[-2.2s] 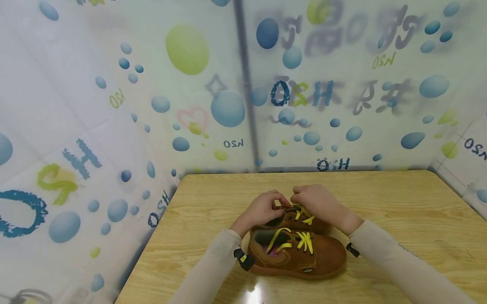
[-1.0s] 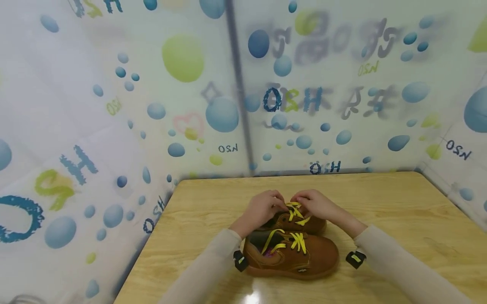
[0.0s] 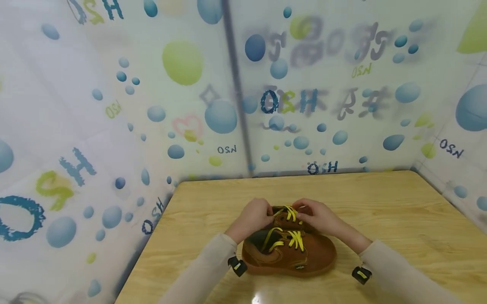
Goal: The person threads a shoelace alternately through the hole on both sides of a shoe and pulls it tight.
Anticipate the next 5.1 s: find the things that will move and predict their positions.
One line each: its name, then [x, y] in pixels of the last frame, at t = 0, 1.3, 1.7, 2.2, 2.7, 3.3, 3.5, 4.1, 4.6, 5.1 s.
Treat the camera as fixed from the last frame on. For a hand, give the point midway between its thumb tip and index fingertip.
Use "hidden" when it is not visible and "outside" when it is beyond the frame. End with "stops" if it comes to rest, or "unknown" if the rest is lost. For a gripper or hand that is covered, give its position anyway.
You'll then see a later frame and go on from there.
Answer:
yellow shoelace: [289, 212] [284, 212] [285, 213] [284, 213] [282, 211] [273, 208] [276, 209] [281, 214] stops
left hand: [269, 220] [271, 216] [270, 222] [268, 216] [265, 192] [265, 193] [270, 203] [268, 218] [266, 217] [271, 219]
right hand: [290, 211] [287, 213] [288, 213] [287, 214] [286, 211] [281, 216] stops

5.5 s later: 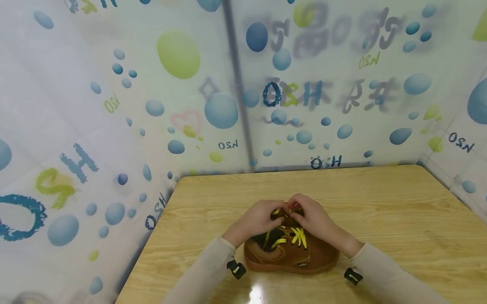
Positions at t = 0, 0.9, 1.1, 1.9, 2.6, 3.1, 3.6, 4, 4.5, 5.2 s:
left hand: [283, 216] [269, 206] [271, 217] [268, 213] [274, 197] [273, 211] [273, 210] [275, 208] [280, 204] [267, 188]

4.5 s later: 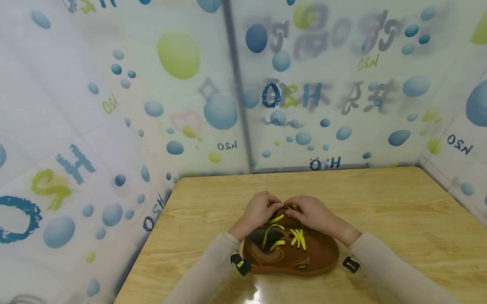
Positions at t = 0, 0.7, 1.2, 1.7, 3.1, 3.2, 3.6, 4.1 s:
left hand: [279, 205] [266, 190] [263, 217] [260, 219] [265, 222] [266, 221] [270, 231] [271, 237]

